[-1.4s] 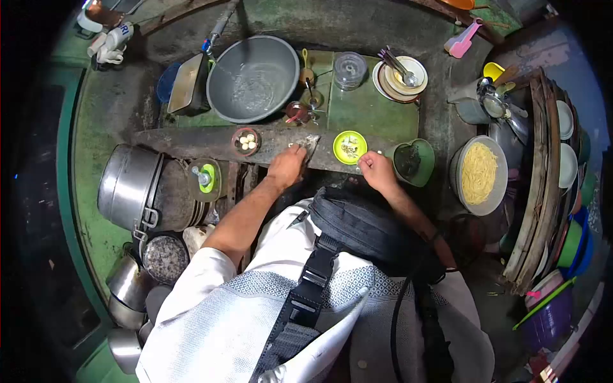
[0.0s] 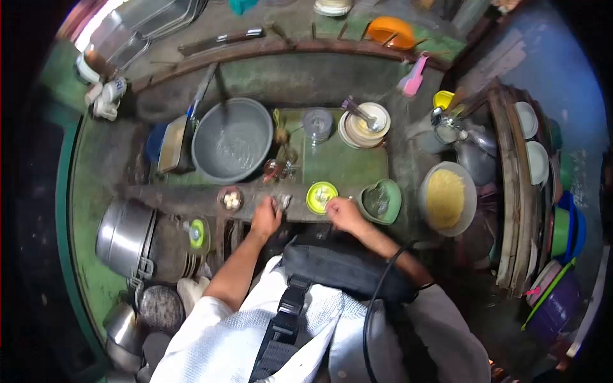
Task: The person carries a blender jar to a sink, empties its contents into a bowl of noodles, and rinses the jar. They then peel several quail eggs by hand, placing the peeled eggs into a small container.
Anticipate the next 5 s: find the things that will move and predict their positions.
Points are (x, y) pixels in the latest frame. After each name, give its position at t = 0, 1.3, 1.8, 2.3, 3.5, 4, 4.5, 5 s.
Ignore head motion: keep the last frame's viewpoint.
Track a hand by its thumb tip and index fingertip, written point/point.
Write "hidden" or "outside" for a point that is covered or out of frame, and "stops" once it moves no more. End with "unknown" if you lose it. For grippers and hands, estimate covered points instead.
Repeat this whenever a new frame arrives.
small quail egg: hidden hidden (333, 208) (324, 195) stops
left hand: (278, 208)/(272, 202) (286, 208)/(277, 203) (281, 203)/(276, 196) (329, 201)/(322, 192) stops
right hand: (328, 208)/(328, 208) (330, 210)/(333, 208) (330, 210)/(332, 209) (329, 192)/(328, 188) (331, 195)/(333, 193) stops

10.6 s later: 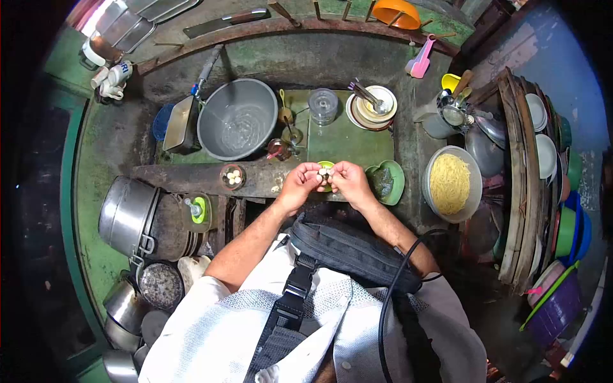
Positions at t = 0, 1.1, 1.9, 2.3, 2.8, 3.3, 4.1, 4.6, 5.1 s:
left hand: (321, 174)/(322, 164) (324, 177)/(322, 167) (320, 171)/(319, 162) (325, 175)/(321, 166) (321, 172)/(323, 164) (315, 169)/(317, 161) (318, 174)/(316, 164) (321, 173)/(321, 165) (311, 166)/(312, 160)

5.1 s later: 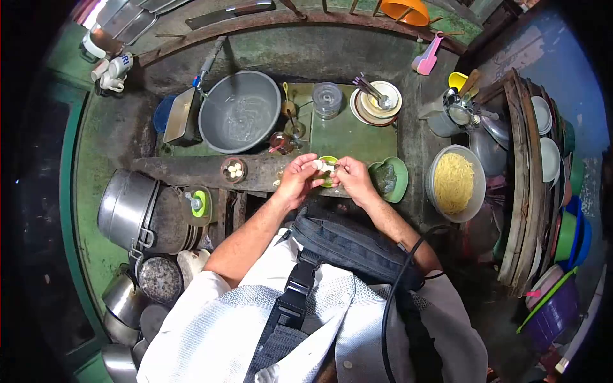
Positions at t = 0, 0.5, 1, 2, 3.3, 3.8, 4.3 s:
small quail egg: (319, 165) (259, 170) (226, 169) hidden hidden hidden hidden
small quail egg: hidden hidden hidden hidden hidden (307, 160) (338, 167)
clear plastic bag of quail eggs: (278, 177) (278, 177) (278, 177) (282, 177) (258, 175) (281, 175) (282, 178)
left hand: (314, 161)/(315, 155) (259, 167)/(256, 161) (228, 167)/(224, 162) (280, 182)/(280, 174) (267, 169)/(270, 156) (281, 175)/(282, 164) (277, 172)/(281, 163)
right hand: (335, 165)/(332, 165) (334, 169)/(333, 169) (326, 169)/(329, 168) (287, 178)/(286, 174) (270, 174)/(273, 162) (304, 167)/(302, 155) (339, 166)/(337, 157)

